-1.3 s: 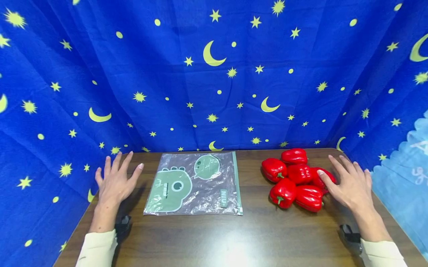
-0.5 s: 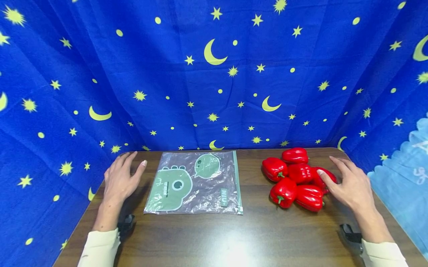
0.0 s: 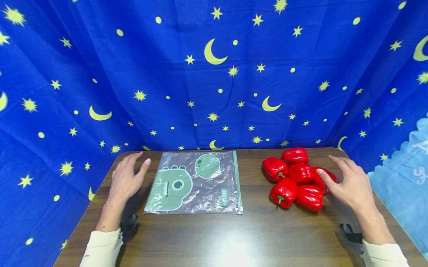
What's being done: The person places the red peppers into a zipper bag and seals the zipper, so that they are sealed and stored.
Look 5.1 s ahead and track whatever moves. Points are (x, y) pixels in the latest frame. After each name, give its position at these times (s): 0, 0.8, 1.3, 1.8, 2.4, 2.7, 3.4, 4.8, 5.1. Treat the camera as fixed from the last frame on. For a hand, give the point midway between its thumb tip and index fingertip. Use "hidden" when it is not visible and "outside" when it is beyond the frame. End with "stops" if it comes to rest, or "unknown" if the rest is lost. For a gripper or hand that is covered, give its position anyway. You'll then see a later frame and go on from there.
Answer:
left hand: (142, 156) (155, 159) (164, 160) (172, 162) (185, 167) (193, 171) (209, 173) (236, 171) (237, 173)
right hand: (325, 165) (321, 165) (316, 166) (310, 167) (304, 169) (299, 171) (289, 177) (286, 192) (283, 193)

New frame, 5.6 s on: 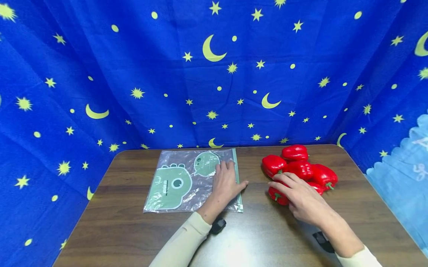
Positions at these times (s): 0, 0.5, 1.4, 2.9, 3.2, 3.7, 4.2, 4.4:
red bell pepper: (282, 191) (280, 191) (276, 189) (258, 167) (253, 162) (245, 153) (237, 150) (238, 150)
left hand: (238, 173) (236, 174) (231, 174) (230, 171) (229, 170) (229, 169) (226, 166) (224, 163)
right hand: (278, 193) (278, 191) (275, 189) (257, 167) (253, 162) (246, 154) (242, 152) (241, 152)

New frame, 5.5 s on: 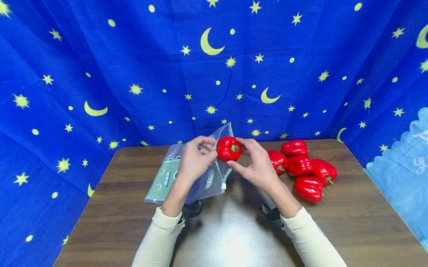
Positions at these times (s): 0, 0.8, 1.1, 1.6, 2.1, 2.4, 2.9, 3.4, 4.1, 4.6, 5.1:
red bell pepper: (229, 149) (223, 148) (222, 150) (220, 154) (214, 155) (212, 155) (211, 154) (213, 156) hidden hidden hidden
red bell pepper: (275, 162) (275, 162) (275, 162) (275, 162) (275, 162) (275, 162) (273, 159) (267, 159) (261, 154) (253, 156) (248, 157)
left hand: (214, 147) (207, 144) (206, 143) (208, 145) (207, 144) (206, 143) (205, 141) (209, 144) (218, 149) (222, 152) (223, 152)
right hand: (230, 152) (228, 153) (229, 152) (234, 152) (252, 149) (263, 152) (267, 158) (264, 159) (263, 153) (254, 156) (250, 157)

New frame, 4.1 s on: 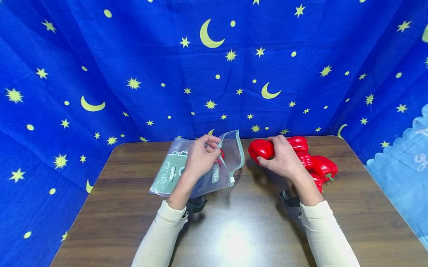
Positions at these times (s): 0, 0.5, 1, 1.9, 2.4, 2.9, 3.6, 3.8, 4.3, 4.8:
red bell pepper: (261, 151) (254, 153) (249, 154) (241, 161) (239, 161) (233, 162) (226, 165) stops
left hand: (217, 146) (222, 149) (222, 149) (226, 152) (230, 155) (231, 155) (232, 156) (232, 156) stops
right hand: (263, 150) (254, 153) (250, 153) (242, 159) (239, 161) (237, 162) (233, 165) (232, 167) (232, 165) (240, 162)

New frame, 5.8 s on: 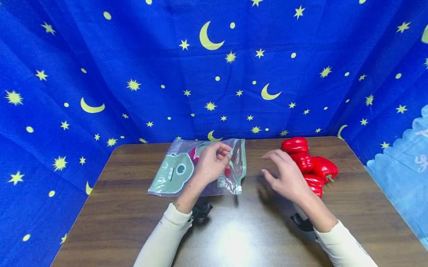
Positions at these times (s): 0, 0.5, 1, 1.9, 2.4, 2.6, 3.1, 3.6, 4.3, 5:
red bell pepper: (300, 163) (300, 163) (300, 163) (297, 165) (293, 161) (287, 161) (266, 168) (255, 170) (244, 172) (234, 172)
right hand: (262, 165) (282, 164) (297, 162) (297, 165) (295, 163) (290, 164) (270, 170) (260, 172) (248, 174) (239, 175)

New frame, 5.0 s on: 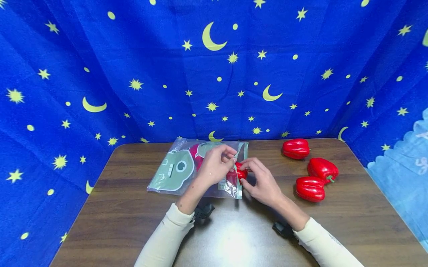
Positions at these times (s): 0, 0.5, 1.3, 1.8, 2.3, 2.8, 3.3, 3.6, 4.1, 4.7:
red bell pepper: (235, 172) (229, 172) (224, 174) stops
right hand: (240, 175) (236, 173) (232, 173) (233, 172) (243, 171) (264, 176) (281, 178) (289, 181) (298, 186) (305, 189)

